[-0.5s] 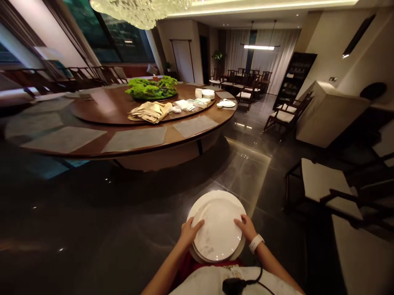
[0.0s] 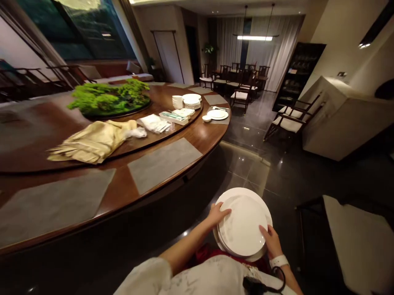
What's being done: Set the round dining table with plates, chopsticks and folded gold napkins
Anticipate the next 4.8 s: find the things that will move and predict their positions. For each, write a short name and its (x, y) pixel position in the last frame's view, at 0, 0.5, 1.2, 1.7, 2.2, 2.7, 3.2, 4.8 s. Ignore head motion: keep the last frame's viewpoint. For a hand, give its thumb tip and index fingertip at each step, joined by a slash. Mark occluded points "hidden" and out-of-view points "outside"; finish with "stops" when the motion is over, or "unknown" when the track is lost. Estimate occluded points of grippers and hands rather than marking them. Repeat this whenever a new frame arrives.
stack of small white floral plates: (243, 225) (244, 141) (235, 100) (211, 88) (200, 88) (193, 90) (190, 91) (194, 87)
large white dinner plate: (243, 225) (243, 140) (235, 100) (212, 88) (200, 88) (194, 90) (191, 90) (190, 88)

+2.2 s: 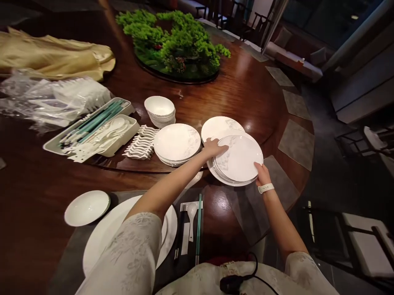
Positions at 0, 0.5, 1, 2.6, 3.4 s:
stack of small white floral plates: (239, 158) (241, 141) (237, 136) (241, 141) (249, 230)
large white dinner plate: (235, 161) (238, 144) (233, 138) (226, 133) (226, 133)
left hand: (227, 146)/(218, 142) (231, 133)/(222, 131) (228, 128)/(218, 126) (230, 135)/(225, 132) (241, 242)/(236, 240)
right hand: (253, 162)/(253, 161) (252, 144)/(252, 145) (249, 138)/(248, 138) (256, 142)/(258, 144) (259, 202)/(247, 199)

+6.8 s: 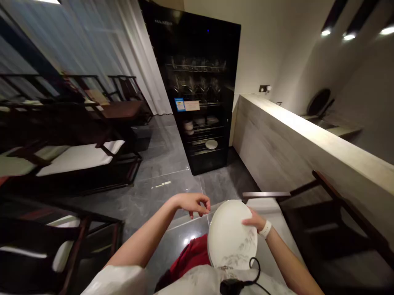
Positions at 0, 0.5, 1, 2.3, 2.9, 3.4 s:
stack of small white floral plates: (233, 236) (237, 156) (244, 134) (251, 139) (248, 136) (255, 139)
black glass cabinet door: (197, 97) (197, 97) (189, 89) (195, 96) (190, 97) (186, 106)
left hand: (210, 217)/(209, 215) (225, 129)/(226, 128) (230, 112)/(232, 111) (231, 128)/(238, 127) (234, 123)/(237, 120) (231, 120)/(231, 119)
right hand: (242, 226)/(234, 209) (243, 151)/(242, 151) (248, 129)/(246, 131) (255, 136)/(253, 138) (251, 131)/(248, 133) (257, 134)/(253, 138)

